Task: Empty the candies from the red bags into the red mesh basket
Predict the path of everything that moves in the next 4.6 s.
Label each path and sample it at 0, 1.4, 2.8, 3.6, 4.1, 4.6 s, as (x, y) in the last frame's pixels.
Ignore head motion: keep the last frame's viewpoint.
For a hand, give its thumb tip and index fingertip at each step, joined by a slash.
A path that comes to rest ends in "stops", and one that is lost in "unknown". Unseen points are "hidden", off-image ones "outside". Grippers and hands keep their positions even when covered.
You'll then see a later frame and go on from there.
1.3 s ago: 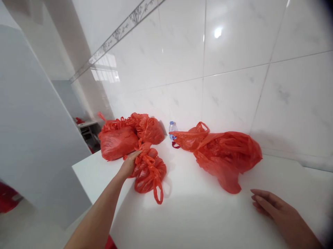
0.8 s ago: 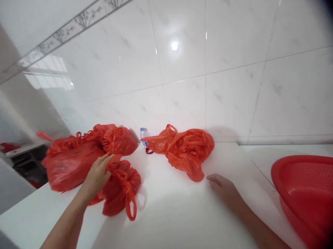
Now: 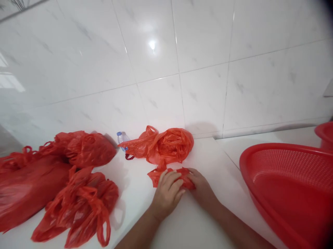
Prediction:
red plastic bag: (174, 178) (172, 166) (180, 173) (179, 185) (179, 198) (175, 202)
left hand: (179, 189)/(182, 180) (156, 174)/(158, 165) (149, 176)/(145, 172) (159, 176)/(163, 177) (148, 189)/(154, 186) (173, 208)/(181, 204)
right hand: (187, 185)/(181, 176) (191, 179)/(190, 182) unknown

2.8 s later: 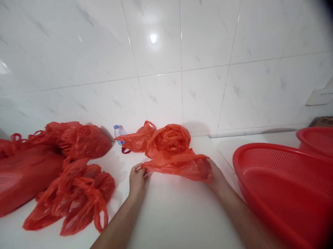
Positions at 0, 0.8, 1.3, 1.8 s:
red plastic bag: (177, 166) (176, 176) (178, 186) (172, 191)
left hand: (146, 168)/(143, 164) (158, 168)/(161, 169) (150, 177)/(155, 175) (172, 195)/(179, 192)

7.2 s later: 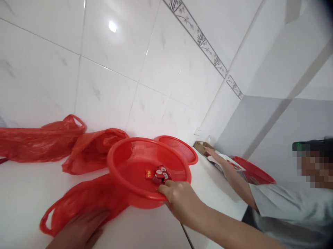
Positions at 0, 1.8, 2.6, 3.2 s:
red plastic bag: hidden (105, 203) (106, 203) (96, 210)
red mesh basket: (149, 172) (192, 180) (195, 182) (195, 182)
bunch of wrapped candies: (159, 175) hidden (179, 187) (109, 196)
right hand: (168, 195)/(163, 198) (179, 186)/(177, 186) (182, 188)/(180, 191) (100, 198)/(108, 194)

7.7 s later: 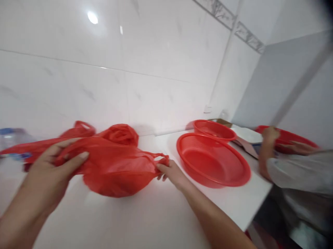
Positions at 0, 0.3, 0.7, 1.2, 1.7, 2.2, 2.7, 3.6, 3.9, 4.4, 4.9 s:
red plastic bag: (116, 168) (110, 185) (107, 198) (106, 194) (115, 188) (122, 189) (121, 202) (124, 198) (126, 194) (133, 192) (132, 189)
bunch of wrapped candies: (119, 187) (115, 189) (110, 190) hidden hidden hidden hidden hidden hidden hidden hidden
left hand: (88, 150)/(80, 139) (57, 179)/(52, 161) (49, 242)/(59, 200) (94, 201)/(94, 187) (97, 176)/(100, 175) (110, 169)/(108, 174) (124, 176)/(119, 176) (118, 176)/(119, 178) (123, 177)/(121, 173) (123, 184)/(127, 181) (120, 182)/(118, 186)
right hand: (156, 166)/(155, 171) (160, 159)/(155, 164) (158, 174)/(152, 156) (122, 187)/(121, 170) (136, 163)/(134, 163) (133, 158)/(132, 164) (114, 188)/(113, 171) (132, 162)/(124, 170) (128, 178)/(127, 169) (138, 172)/(131, 168) (140, 163)/(139, 161)

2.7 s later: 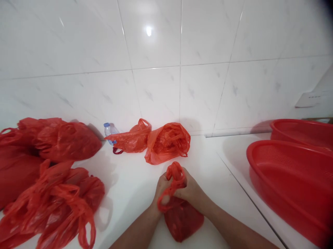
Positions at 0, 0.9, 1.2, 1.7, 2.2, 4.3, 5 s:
red plastic bag: (182, 211) (185, 207) (186, 202) (193, 203) (192, 199) (46, 196) (37, 202)
left hand: (183, 180)/(177, 178) (176, 178)/(177, 180) (180, 181)/(178, 174) (181, 188)/(186, 188) (179, 186)/(177, 190) (70, 182)/(56, 172) (164, 171)/(162, 160)
right hand: (174, 191)/(172, 172) (191, 167)/(182, 174) (187, 184)/(185, 172) (195, 178)/(186, 171) (197, 168)/(195, 166) (188, 169)/(187, 174) (168, 156)/(165, 147)

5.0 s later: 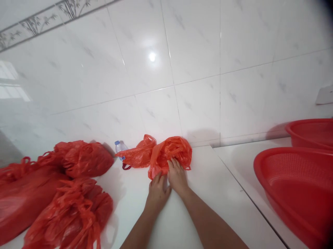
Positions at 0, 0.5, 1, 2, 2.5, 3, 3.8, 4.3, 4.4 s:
empty red plastic bag: hidden hidden hidden hidden (181, 165) (182, 176) (183, 200) (181, 199) (180, 195)
left hand: (168, 186)/(166, 175) (168, 184)/(164, 172) (165, 171)/(165, 161) (170, 164)/(160, 151) unknown
right hand: (172, 170)/(169, 161) (177, 170)/(176, 169) (170, 170)/(167, 167) (170, 161)/(168, 163) (185, 158)/(177, 160) unknown

